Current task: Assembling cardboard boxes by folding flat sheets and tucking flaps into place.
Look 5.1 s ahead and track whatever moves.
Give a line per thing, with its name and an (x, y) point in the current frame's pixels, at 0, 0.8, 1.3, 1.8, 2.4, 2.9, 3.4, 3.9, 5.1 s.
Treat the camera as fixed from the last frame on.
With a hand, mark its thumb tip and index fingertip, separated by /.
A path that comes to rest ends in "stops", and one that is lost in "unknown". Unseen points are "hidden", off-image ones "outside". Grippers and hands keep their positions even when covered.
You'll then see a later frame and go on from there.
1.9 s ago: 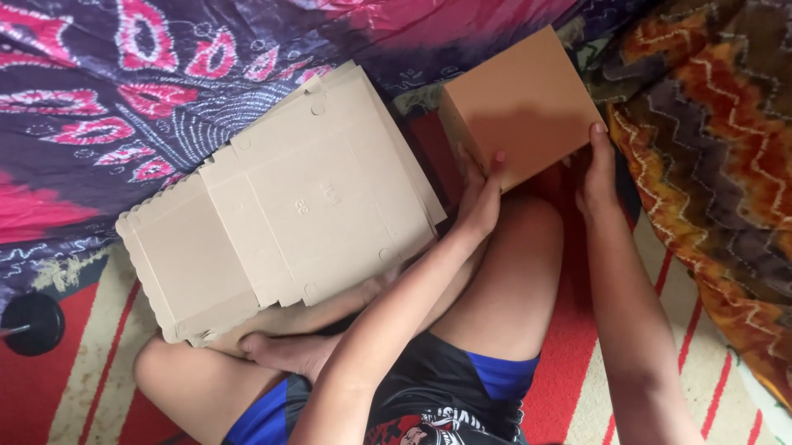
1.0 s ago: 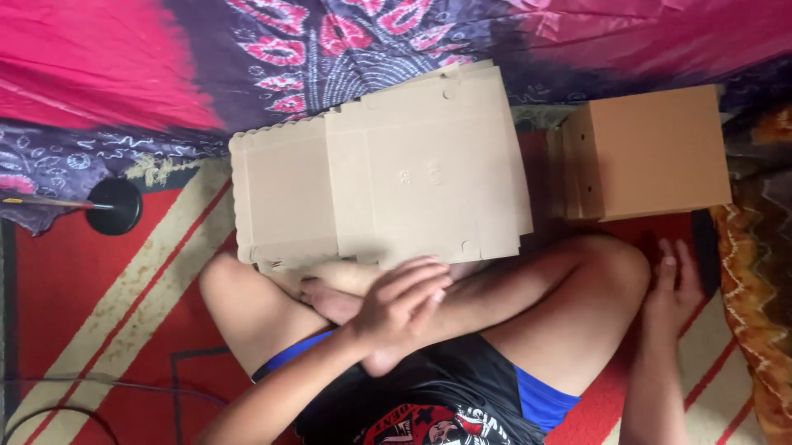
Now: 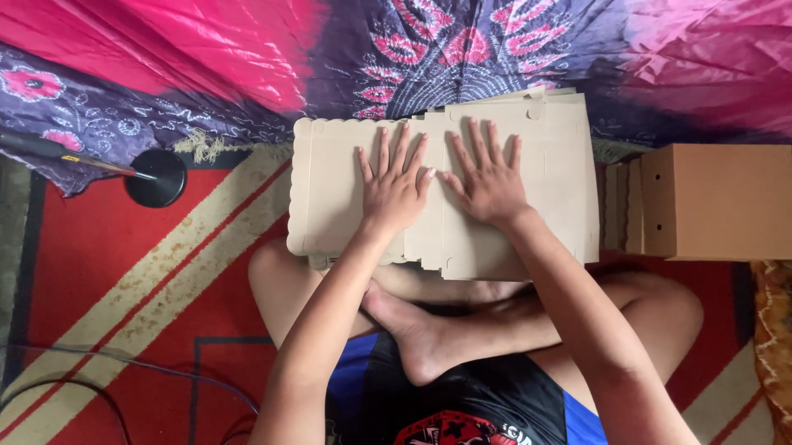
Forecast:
left hand: (431, 170)/(426, 137) (421, 220)/(413, 183) (434, 280)/(417, 232) (428, 278)/(416, 244) (419, 274)/(417, 249) (433, 284)/(424, 254) (436, 286)/(425, 255) (431, 224)/(407, 192) (438, 177)/(423, 141)
right hand: (440, 175)/(452, 135) (439, 260)/(438, 215) (445, 258)/(438, 231) (422, 181)/(435, 149) (424, 242)/(423, 197) (431, 267)/(428, 219) (434, 217)/(446, 170) (437, 219)/(448, 176) (454, 253)/(460, 211)

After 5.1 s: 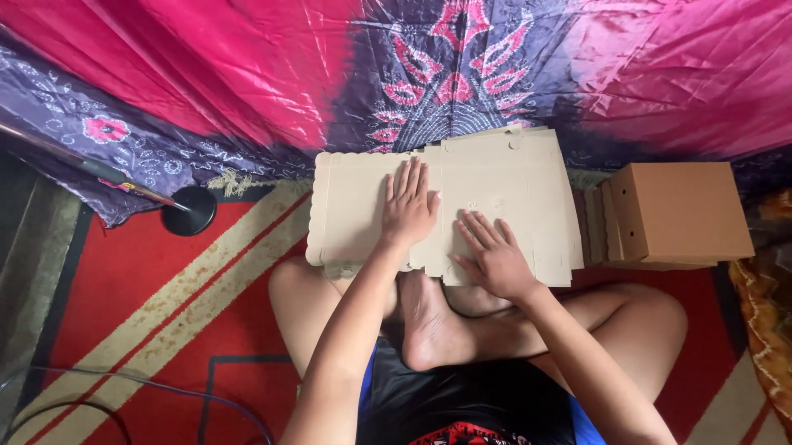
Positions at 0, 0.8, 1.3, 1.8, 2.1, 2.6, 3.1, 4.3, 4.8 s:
left hand: (439, 195)/(425, 167) (447, 192)/(439, 163) (443, 187)/(438, 159) (447, 192)/(446, 165) (438, 192)/(423, 160) (364, 205)/(317, 186) (337, 215)/(309, 200) (339, 199)/(330, 188) (354, 209)/(339, 203)
right hand: (455, 260)/(458, 223) (466, 198)/(471, 169) (483, 176)/(502, 148) (448, 201)/(455, 171) (447, 201)/(454, 172) (446, 200)/(451, 172) (446, 200)/(451, 172) (447, 199)/(452, 171) (459, 218)/(455, 186)

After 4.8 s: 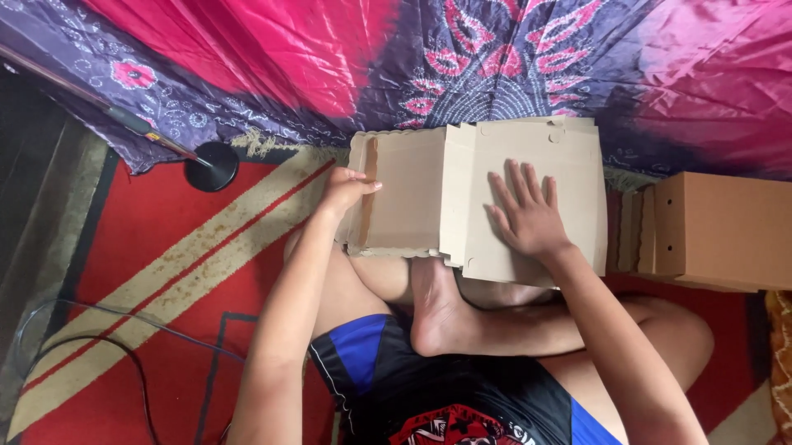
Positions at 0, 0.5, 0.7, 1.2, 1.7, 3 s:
flat scalloped cardboard box blank: (473, 198) (477, 199) (474, 201) (470, 217) (469, 197) (445, 185)
left hand: (379, 186)/(364, 178) (391, 180)/(383, 176) (385, 182)/(377, 173) (411, 236)/(397, 211) (423, 240)/(408, 215) (355, 207)/(343, 224)
right hand: (490, 210)/(490, 175) (496, 286)/(490, 258) (508, 288)/(498, 272) (508, 283)/(506, 254) (554, 282)/(548, 239) (508, 311)/(510, 295)

